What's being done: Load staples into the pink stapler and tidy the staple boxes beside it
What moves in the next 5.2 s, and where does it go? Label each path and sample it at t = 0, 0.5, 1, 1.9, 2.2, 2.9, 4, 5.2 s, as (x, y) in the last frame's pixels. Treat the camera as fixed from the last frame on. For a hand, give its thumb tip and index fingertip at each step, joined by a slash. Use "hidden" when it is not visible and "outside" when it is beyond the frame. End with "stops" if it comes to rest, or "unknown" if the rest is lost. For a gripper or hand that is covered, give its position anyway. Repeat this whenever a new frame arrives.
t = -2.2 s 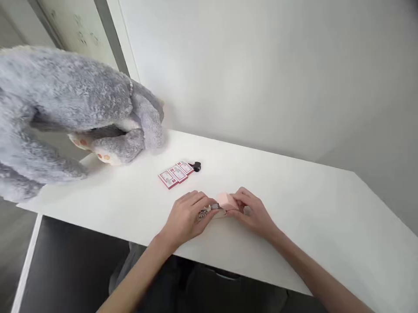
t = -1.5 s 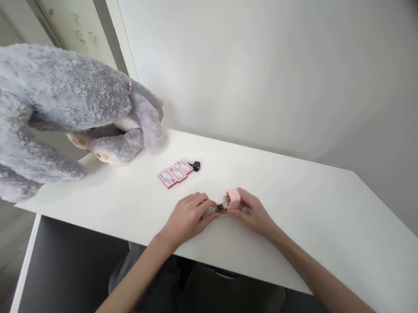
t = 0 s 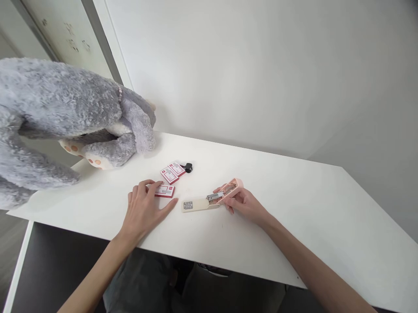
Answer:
pink and cream stapler: (214, 199) (215, 198) (215, 198) (215, 192) (212, 188) (207, 188) stops
red and white staple box: (165, 190) (158, 180) (145, 172) (185, 191) (186, 200) (204, 206) (213, 194) (210, 198)
left hand: (174, 198)/(163, 183) (154, 185)/(158, 186) (139, 171)/(153, 178) (180, 193)/(181, 193) (189, 204)/(185, 196) (210, 216)/(203, 199) (197, 199)/(199, 193) (201, 202)/(202, 197)
right hand: (224, 197)/(224, 206) (224, 198)/(222, 205) (224, 198)/(223, 206) (230, 190)/(235, 184) (226, 193)/(231, 184) (221, 206)/(220, 206) (223, 198)/(222, 198) (223, 201)/(221, 201)

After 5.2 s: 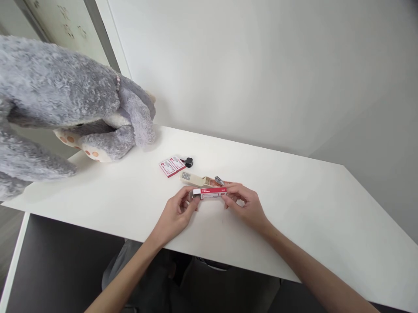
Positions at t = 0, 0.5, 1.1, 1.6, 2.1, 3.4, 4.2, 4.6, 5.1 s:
red and white staple box: (211, 193) (210, 194) (212, 195) (214, 192) (212, 199) (211, 195) (214, 193) (219, 187) (215, 195)
left hand: (201, 197)/(202, 192) (199, 196)/(201, 192) (202, 202)/(203, 196) (201, 197)/(204, 198) (203, 208)/(206, 201) (202, 203)/(204, 199) (202, 207)/(203, 198) (203, 207)/(201, 205) (191, 193)/(186, 209)
right hand: (223, 196)/(221, 197) (223, 200)/(221, 202) (225, 198)/(223, 197) (227, 194)/(223, 193) (225, 199)/(222, 201) (225, 198)/(223, 199) (228, 195)/(225, 197) (231, 188)/(228, 188) (227, 191)/(225, 194)

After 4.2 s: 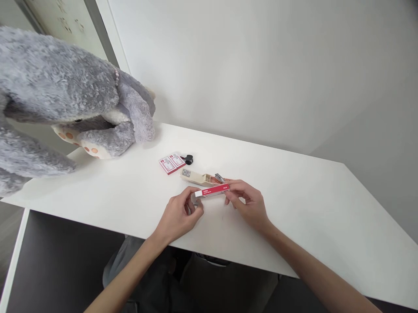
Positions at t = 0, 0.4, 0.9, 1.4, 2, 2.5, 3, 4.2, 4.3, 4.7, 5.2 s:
red and white staple box: (214, 190) (219, 184) (215, 192) (215, 197) (212, 203) (156, 188) hidden (156, 171) stops
strip of metal staples: (194, 202) (191, 206) hidden hidden hidden hidden hidden (223, 203) (222, 202) hidden hidden
left hand: (202, 204)/(203, 195) (202, 204)/(201, 202) (191, 190)/(186, 206) (204, 201)/(192, 213) (209, 210)/(201, 219) (150, 182)/(144, 197) unknown
right hand: (228, 193)/(225, 194) (231, 185)/(228, 185) (227, 188)/(225, 191) (226, 191)/(221, 178) (222, 203)/(216, 192) (217, 207)/(212, 188) (218, 206)/(213, 196) (219, 202)/(214, 203) (219, 202)/(214, 201) (221, 198)/(217, 196) (229, 188)/(223, 184)

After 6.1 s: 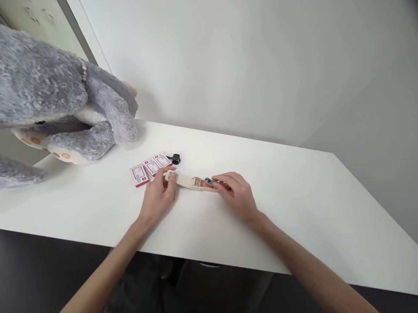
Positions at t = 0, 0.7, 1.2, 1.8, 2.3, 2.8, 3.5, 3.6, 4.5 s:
pink and cream stapler: (199, 183) (199, 185) (198, 184) (199, 186) (203, 201) (206, 212) (207, 210) stops
strip of metal staples: (216, 182) (211, 184) (213, 184) (210, 183) (210, 201) (213, 212) hidden hidden hidden
left hand: (177, 174)/(177, 172) (179, 176)/(179, 172) (177, 174)/(177, 174) (177, 175)/(177, 174) (178, 176)/(181, 178) (183, 180)/(186, 183) stops
right hand: (217, 183)/(211, 181) (214, 187)/(208, 186) (211, 189)/(210, 181) (217, 186)/(210, 185) (215, 202)/(210, 202) (216, 217)/(213, 214) (213, 210)/(215, 209) (214, 212)/(214, 208) (218, 209)/(215, 208)

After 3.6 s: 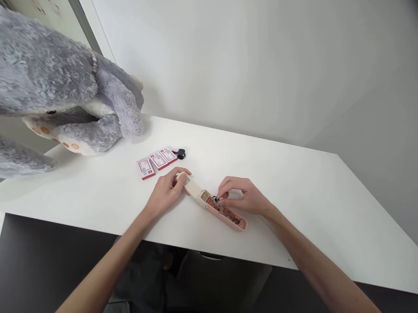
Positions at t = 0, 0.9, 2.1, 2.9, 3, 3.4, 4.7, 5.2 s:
pink and cream stapler: (210, 203) (210, 200) (210, 196) (210, 198) (210, 197) (209, 208) (210, 214) (207, 203)
left hand: (188, 174)/(191, 177) (188, 174)/(191, 177) (187, 173)/(190, 176) (186, 172)/(190, 176) (186, 172)/(189, 176) (185, 172)/(191, 175) (186, 176)/(193, 178) (193, 182)/(193, 168)
right hand: (218, 205)/(218, 201) (222, 202)/(219, 201) (222, 201)/(224, 195) (225, 202)/(218, 194) (225, 202)/(217, 196) (220, 205)/(216, 205) (225, 208)/(220, 212) (220, 203)/(217, 205)

